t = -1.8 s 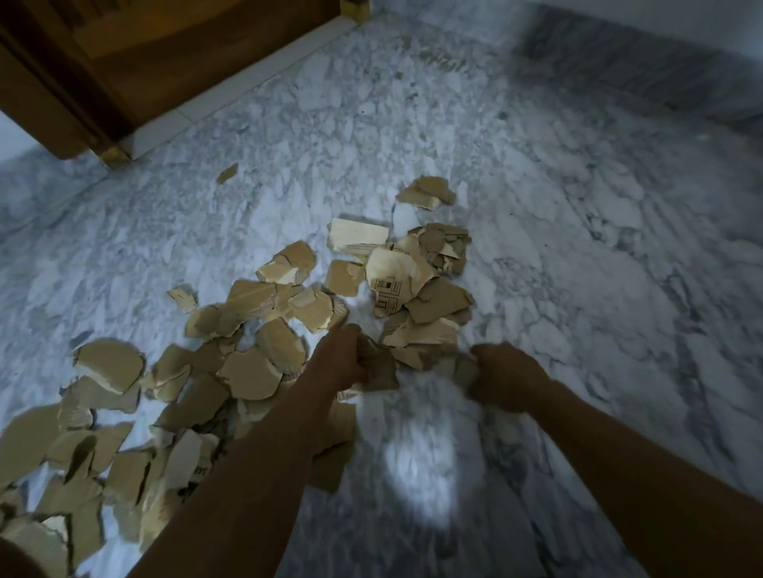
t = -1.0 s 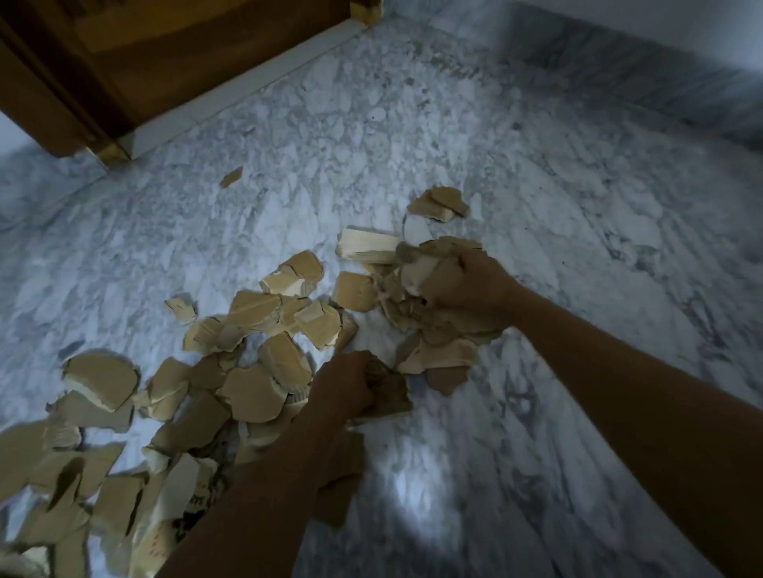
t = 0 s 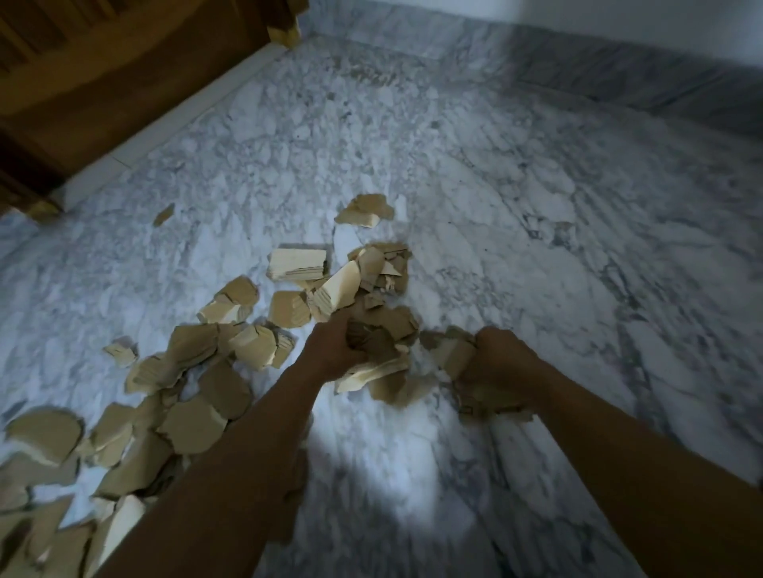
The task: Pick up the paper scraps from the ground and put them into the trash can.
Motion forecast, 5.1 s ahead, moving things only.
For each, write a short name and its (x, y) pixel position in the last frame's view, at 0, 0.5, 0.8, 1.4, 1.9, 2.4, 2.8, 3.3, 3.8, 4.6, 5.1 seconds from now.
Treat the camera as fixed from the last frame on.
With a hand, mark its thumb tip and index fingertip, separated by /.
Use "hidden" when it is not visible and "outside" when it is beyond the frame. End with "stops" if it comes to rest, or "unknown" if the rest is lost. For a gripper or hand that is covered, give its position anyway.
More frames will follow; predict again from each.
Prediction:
bunch of torn cardboard scraps: (372, 340) (311, 383) (306, 379) (373, 371) (290, 382) (276, 382) (252, 401) (253, 356) (265, 353) (272, 342) (301, 257)
stack of torn cardboard scraps: (459, 361) (365, 331) (359, 332) (456, 369) (374, 330) (398, 334) (329, 391) (365, 323) (370, 326) (267, 260) (416, 225)
left hand: (368, 361)/(358, 324) (321, 388)/(303, 363) (313, 392)/(296, 379) (369, 390)/(354, 350) (294, 396)/(267, 354) (272, 399)/(266, 387) (251, 419)/(248, 392) (253, 372)/(252, 349) (263, 370)/(252, 335) (257, 358)/(251, 321) (303, 265)/(293, 264)
right hand: (458, 375)/(474, 358) (350, 342)/(373, 317) (351, 345)/(359, 311) (457, 378)/(462, 352) (368, 341)/(381, 314) (388, 345)/(406, 312) (318, 412)/(347, 377) (361, 337)/(360, 289) (368, 339)/(378, 318) (258, 280)/(266, 239) (423, 223)/(425, 212)

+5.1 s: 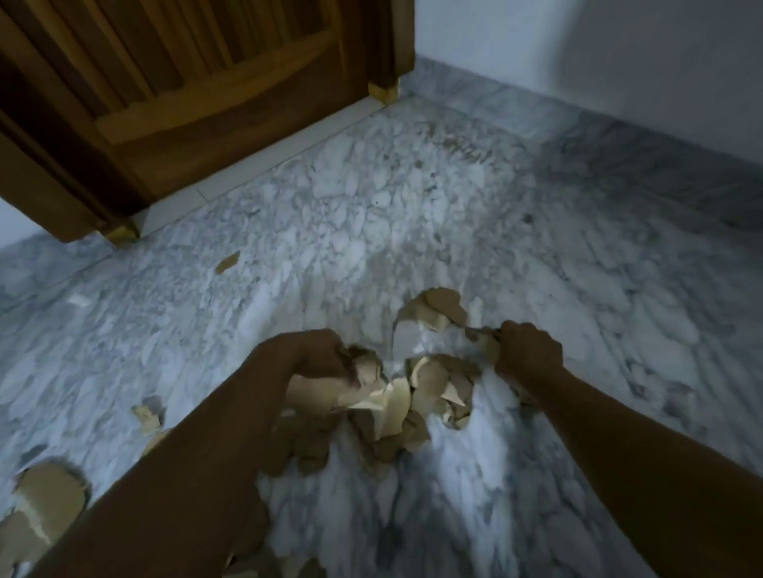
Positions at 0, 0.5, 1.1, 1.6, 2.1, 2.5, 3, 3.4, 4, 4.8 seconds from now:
bunch of torn cardboard scraps: (354, 373) (434, 307) (357, 322) (245, 272) (235, 265) (242, 272) (286, 296) (344, 315) (316, 334) (356, 381)
stack of torn cardboard scraps: (491, 349) (512, 354) (431, 301) (361, 300) (334, 294) (337, 296) (367, 293) (507, 376) (405, 406) (504, 404)
left hand: (355, 387)/(343, 377) (440, 322)/(415, 298) (367, 331)/(360, 309) (252, 280)/(241, 275) (244, 262)/(225, 265) (246, 285)/(230, 286) (286, 311)/(281, 315) (349, 331)/(336, 324) (322, 354)/(305, 358) (342, 398)/(334, 398)
right hand: (501, 351)/(505, 337) (513, 359)/(529, 352) (401, 299)/(435, 276) (351, 310)/(372, 285) (340, 294)/(343, 279) (338, 296)/(345, 277) (362, 297)/(378, 278) (506, 395)/(524, 373) (387, 430)/(396, 378) (495, 412)/(520, 396)

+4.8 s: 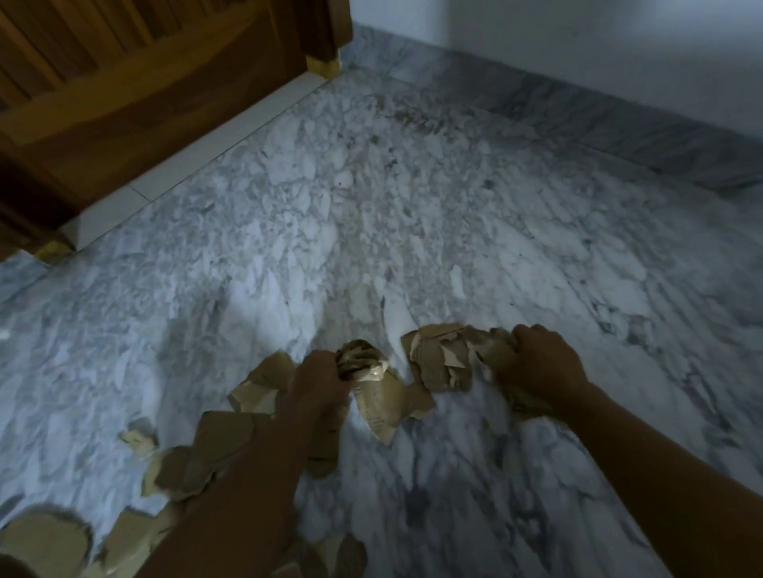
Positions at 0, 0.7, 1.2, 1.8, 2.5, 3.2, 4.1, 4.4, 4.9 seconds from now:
bunch of torn cardboard scraps: (359, 364) (342, 312) (402, 336) (660, 305) hidden hidden hidden hidden hidden
stack of torn cardboard scraps: (501, 360) (462, 351) (501, 360) (714, 366) hidden hidden hidden hidden hidden
left hand: (348, 382)/(340, 383) (344, 338)/(334, 329) (416, 348)/(403, 318) (729, 296)/(691, 290) unknown
right hand: (494, 369)/(513, 350) (431, 352)/(459, 327) (478, 331)/(496, 330) outside/(723, 317) unknown

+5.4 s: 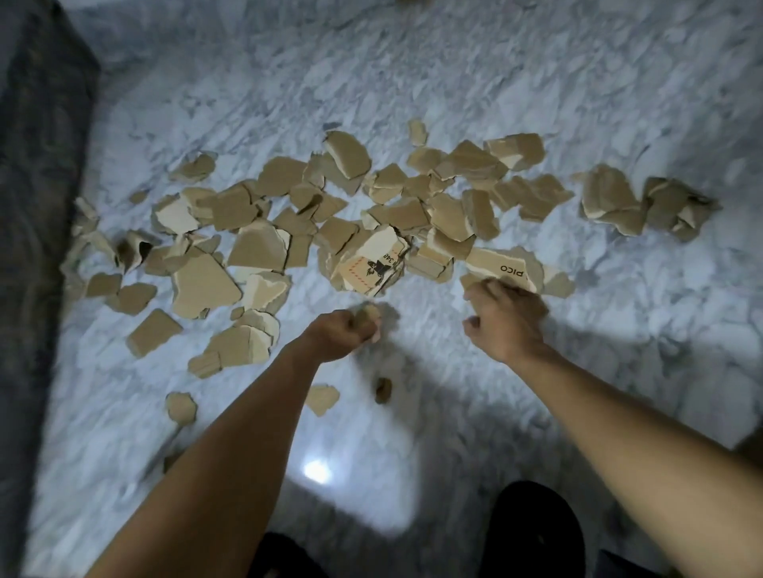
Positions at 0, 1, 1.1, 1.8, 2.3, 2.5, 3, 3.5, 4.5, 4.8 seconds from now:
bunch of torn cardboard scraps: (367, 319) (265, 367) (215, 373) (182, 403) (148, 412) (150, 411) (290, 296) (519, 263) (496, 234) (483, 229)
bunch of torn cardboard scraps: hidden (320, 387) (280, 405) (175, 491) (159, 526) (154, 551) (373, 327) (579, 319) (535, 257) (514, 283)
left hand: (378, 319)/(365, 338) (259, 382)/(264, 366) (215, 391)/(212, 384) (185, 418)/(171, 395) (153, 421)/(137, 406) (153, 422)/(136, 411) (295, 310)/(287, 311) (506, 278)/(502, 248) (478, 247)/(468, 235) (473, 244)/(465, 230)
right hand: (470, 323)/(471, 299) (328, 400)/(332, 396) (291, 418)/(291, 418) (208, 470)/(178, 434) (174, 523)/(179, 505) (146, 550)/(171, 538) (390, 329)/(381, 316) (587, 312)/(595, 310) (533, 266)/(542, 258) (520, 292)/(544, 266)

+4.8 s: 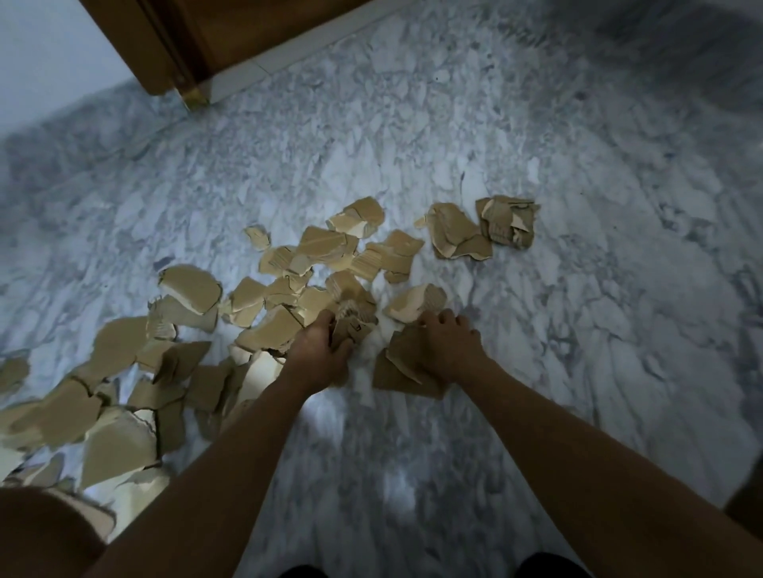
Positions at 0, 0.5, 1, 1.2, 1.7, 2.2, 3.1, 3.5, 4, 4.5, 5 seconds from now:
bunch of torn cardboard scraps: (351, 324) (386, 346) (411, 359) (417, 351) (443, 292) (441, 286) (449, 289) (475, 231) (467, 251) (477, 250) (446, 212)
bunch of torn cardboard scraps: (409, 352) (466, 300) (457, 359) (466, 356) (511, 326) (502, 325) (440, 215) (545, 249) (487, 205) (505, 204) (549, 237)
left hand: (350, 339)/(337, 327) (375, 351)/(370, 338) (416, 379)/(403, 332) (419, 373)/(404, 331) (438, 310)/(418, 290) (437, 311)/(426, 280) (446, 288)/(424, 289) (477, 250)/(454, 241) (459, 273)/(446, 234) (473, 270)/(456, 248) (439, 230)/(428, 231)
right hand: (417, 359)/(427, 321) (465, 308)/(477, 294) (458, 364)/(463, 336) (466, 359)/(470, 343) (525, 342)/(530, 330) (509, 333)/(519, 324) (440, 229)/(448, 198) (553, 256)/(558, 246) (487, 216)/(501, 210) (504, 209)/(525, 191) (538, 249)/(555, 245)

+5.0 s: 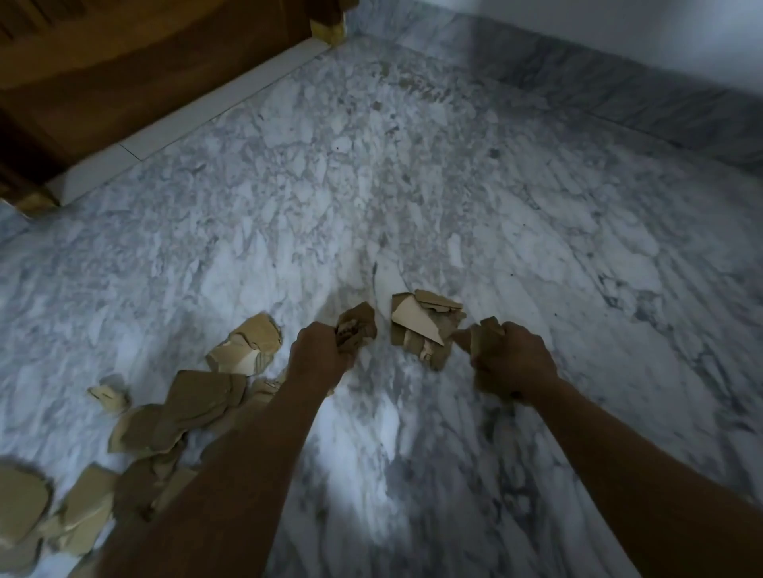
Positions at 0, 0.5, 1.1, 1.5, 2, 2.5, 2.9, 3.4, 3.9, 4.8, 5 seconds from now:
bunch of torn cardboard scraps: (354, 329) (352, 326) (354, 326) (353, 328) (352, 325) (248, 344) (253, 344) (246, 342) (190, 334) (257, 356) (288, 413)
bunch of torn cardboard scraps: (483, 343) (420, 311) (458, 328) (439, 334) (422, 324) (400, 325) (389, 327) (302, 369) (227, 462) (373, 369) (381, 367)
left hand: (347, 355)/(334, 356) (344, 353)/(332, 344) (347, 354)/(333, 339) (345, 355)/(333, 343) (346, 355)/(330, 341) (247, 373)/(231, 370) (252, 372)/(240, 359) (247, 375)/(233, 362) (205, 359)/(185, 355) (256, 392)/(247, 336) (275, 443)/(266, 413)
right hand: (472, 363)/(492, 351) (421, 318)/(434, 303) (445, 325)/(460, 303) (446, 350)/(450, 320) (405, 330)/(428, 315) (407, 333)/(418, 308) (385, 330)/(407, 311) (300, 387)/(308, 356) (238, 464)/(239, 417) (375, 379)/(391, 350) (373, 373)/(397, 356)

